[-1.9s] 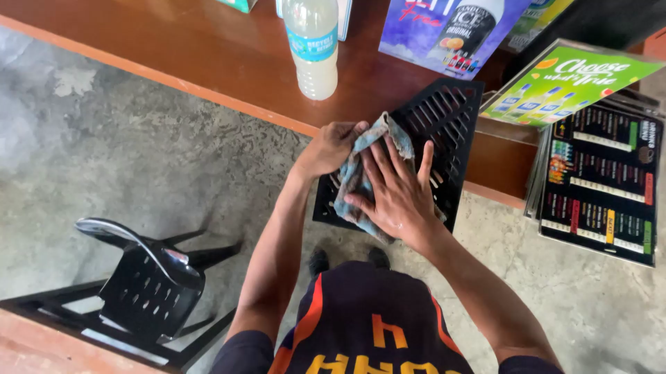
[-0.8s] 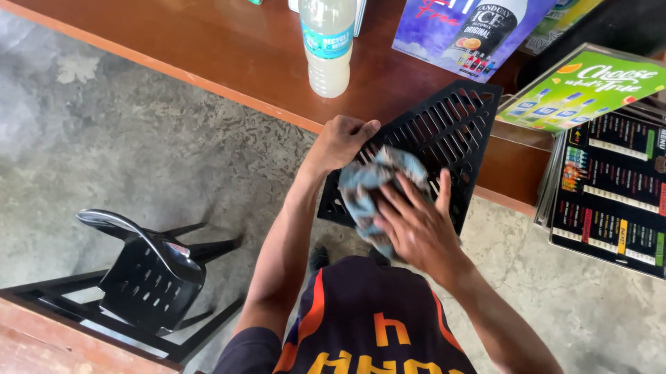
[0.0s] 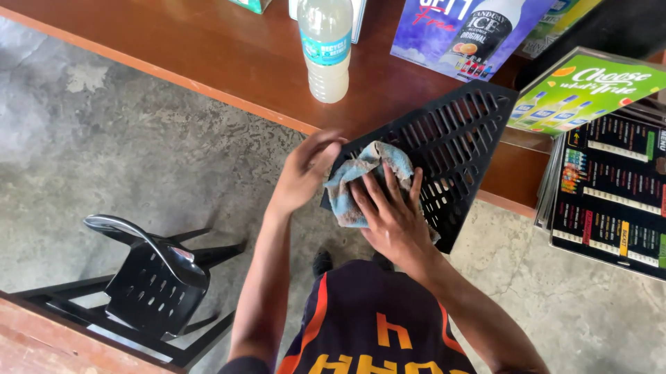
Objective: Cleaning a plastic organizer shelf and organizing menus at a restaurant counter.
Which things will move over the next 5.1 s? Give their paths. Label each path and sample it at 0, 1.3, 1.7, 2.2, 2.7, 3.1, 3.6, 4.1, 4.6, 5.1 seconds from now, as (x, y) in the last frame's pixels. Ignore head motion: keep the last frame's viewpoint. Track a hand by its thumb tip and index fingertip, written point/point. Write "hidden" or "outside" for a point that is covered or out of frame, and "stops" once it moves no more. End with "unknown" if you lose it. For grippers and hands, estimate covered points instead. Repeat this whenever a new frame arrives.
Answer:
black slotted plastic file organizer: (429, 166) (406, 151) (398, 152) (402, 150) (404, 152) (405, 155) (406, 160) (405, 165) (401, 163) (397, 165)
blue and brown striped cloth: (369, 184) (390, 204) (393, 164) (394, 157) (393, 171) (397, 138) (388, 173) (377, 156) (392, 182) (420, 141)
left hand: (336, 151)/(341, 140) (290, 162)/(306, 145) (290, 157)/(312, 141) (344, 180)/(331, 168) (344, 177)/(329, 161) (347, 178)/(329, 161) (345, 179)/(332, 162) (342, 181)/(330, 166) (336, 183)/(328, 166) (345, 197)/(333, 180)
right hand: (363, 226)/(352, 187) (376, 249)/(393, 198) (366, 184)/(388, 135) (372, 175)/(386, 135) (376, 198)/(385, 158) (361, 143)/(374, 101) (362, 209)/(362, 173) (350, 172)/(348, 132) (371, 200)/(387, 157) (397, 130)/(418, 95)

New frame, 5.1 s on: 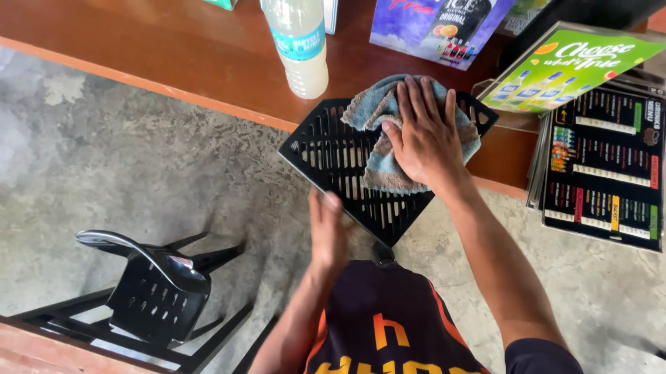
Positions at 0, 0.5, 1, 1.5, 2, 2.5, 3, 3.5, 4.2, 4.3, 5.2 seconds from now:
black slotted plastic file organizer: (387, 159) (381, 151) (373, 159) (372, 156) (368, 158) (366, 159) (377, 171) (408, 189) (410, 171) (410, 167) (409, 172)
blue and brown striped cloth: (408, 133) (401, 167) (425, 133) (424, 160) (435, 136) (426, 151) (436, 175) (502, 115) (435, 85) (413, 97) (404, 118)
left hand: (336, 197)/(323, 179) (359, 206)/(344, 188) (353, 214)/(336, 190) (342, 204)/(332, 189) (344, 212)/(332, 190) (341, 211)/(329, 192) (321, 224)/(350, 212) (312, 236)/(377, 231) (408, 259)/(348, 203) (412, 259)/(354, 203) (413, 263)/(357, 214)
right hand: (384, 124)/(403, 86) (379, 206)/(404, 164) (400, 135)/(426, 98) (395, 198)/(431, 160) (420, 135)/(454, 102) (389, 194)/(412, 160) (427, 196)/(442, 150) (533, 75)/(546, 64) (439, 63)/(446, 54) (419, 94)/(432, 65) (393, 108)/(403, 60)

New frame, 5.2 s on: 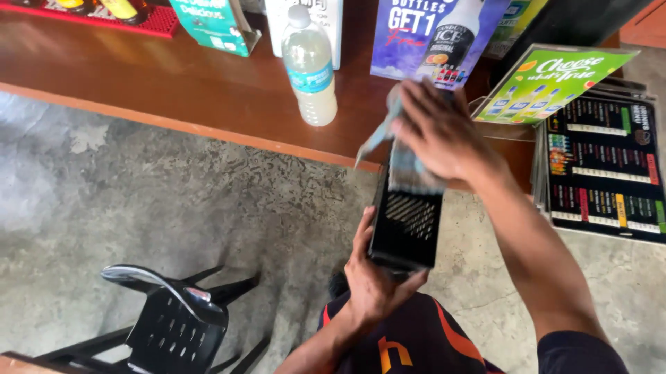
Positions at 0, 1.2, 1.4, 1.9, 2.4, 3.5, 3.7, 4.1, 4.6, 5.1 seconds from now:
black slotted plastic file organizer: (413, 184) (422, 190) (415, 182) (411, 206) (390, 185) (355, 221) (372, 209) (390, 189) (388, 180) (386, 177)
blue and brown striped cloth: (406, 137) (409, 143) (399, 211) (409, 151) (392, 187) (391, 243) (394, 223) (390, 192) (396, 199) (400, 153)
left hand: (423, 267)/(370, 223) (437, 272)/(375, 223) (420, 270)/(389, 234) (432, 283)/(371, 239) (408, 269)/(346, 227) (342, 286)/(330, 235) (355, 271)/(349, 229) (365, 229)/(354, 204) (356, 218)/(352, 195) (352, 201)/(348, 192)
right hand: (396, 129)/(402, 89) (401, 159)/(422, 113) (395, 243)/(411, 188) (400, 137)/(428, 100) (411, 211)/(403, 173) (381, 267)/(392, 220) (379, 256)/(388, 211) (373, 218)/(377, 193) (378, 223)/(401, 190) (389, 160)/(406, 126)

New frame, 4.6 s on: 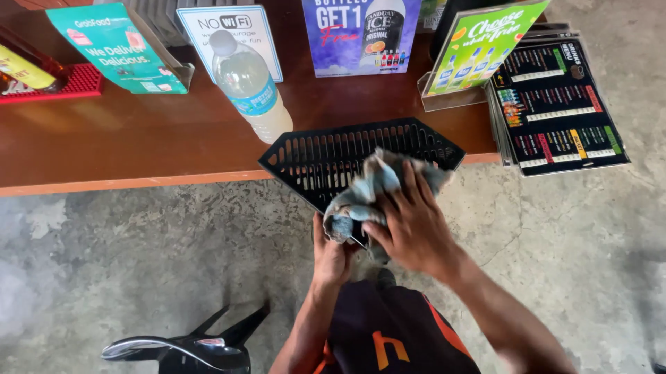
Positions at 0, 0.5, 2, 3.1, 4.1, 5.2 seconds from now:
black slotted plastic file organizer: (362, 179) (359, 177) (357, 167) (369, 166) (373, 158) (383, 173)
blue and brown striped cloth: (375, 197) (366, 150) (389, 169) (393, 176) (347, 178) (320, 140)
left hand: (342, 225)/(332, 202) (334, 210)/(328, 201) (349, 221)/(345, 208) (357, 219)/(344, 202) (371, 227)/(358, 204) (377, 236)/(352, 209)
right hand: (365, 225)/(377, 187) (357, 160)/(364, 123) (374, 217)/(397, 173) (373, 223)/(396, 179) (330, 213)/(329, 173) (302, 161)/(304, 122)

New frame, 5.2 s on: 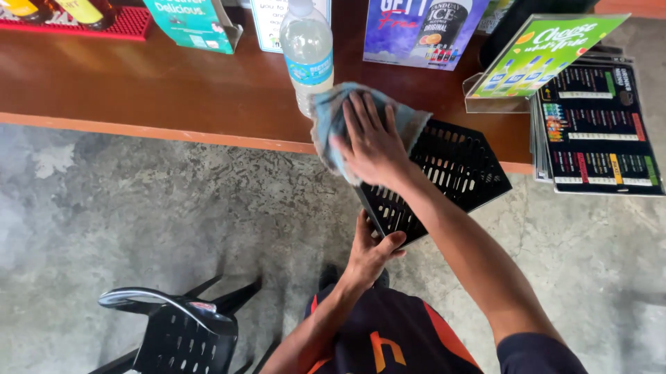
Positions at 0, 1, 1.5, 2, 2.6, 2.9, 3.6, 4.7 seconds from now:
black slotted plastic file organizer: (416, 171) (417, 183) (404, 173) (403, 174) (404, 196) (435, 196) (406, 200) (413, 149)
blue and brown striped cloth: (359, 127) (357, 149) (412, 150) (449, 199) (471, 226) (483, 257) (418, 251) (526, 250)
left hand: (400, 234)/(376, 203) (393, 241)/(374, 215) (385, 235)/(374, 216) (380, 234)/(373, 213) (363, 250)/(362, 221) (362, 218)/(383, 220) (362, 235)/(407, 236) (365, 181)/(400, 184)
right hand: (337, 145)/(346, 105) (348, 178)/(347, 142) (421, 151)/(443, 117) (448, 213)/(478, 179) (502, 223)/(494, 184) (510, 236)/(518, 205) (453, 218)/(456, 220) (542, 277)/(552, 230)

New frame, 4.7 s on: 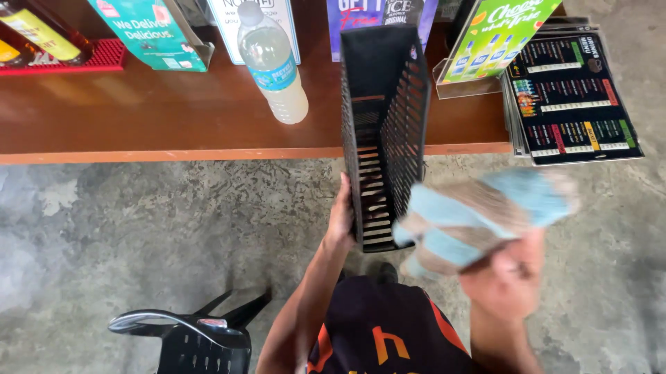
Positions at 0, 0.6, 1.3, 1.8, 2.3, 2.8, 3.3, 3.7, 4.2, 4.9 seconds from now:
black slotted plastic file organizer: (383, 140) (365, 185) (382, 156) (385, 156) (380, 152) stops
blue and brown striped cloth: (481, 220) (383, 200) (391, 175) (383, 152) (375, 143) (391, 144) (379, 166) (371, 248) (385, 253) (381, 263)
left hand: (341, 176)/(376, 176) (320, 206)/(322, 197) (332, 219)/(306, 182) (337, 223)/(321, 193) (336, 220)/(318, 190) (337, 218)/(321, 190) (338, 215)/(322, 186) (337, 216)/(320, 187) (333, 212)/(320, 185) (333, 219)/(320, 187)
right hand: (495, 244)/(503, 198) (392, 225)/(386, 193) (397, 201)/(388, 184) (363, 203)/(356, 182) (356, 220)/(351, 203) (357, 199)/(352, 184) (359, 220)/(350, 207) (371, 256)/(371, 243) (386, 248)/(389, 238) (394, 266)/(393, 254)

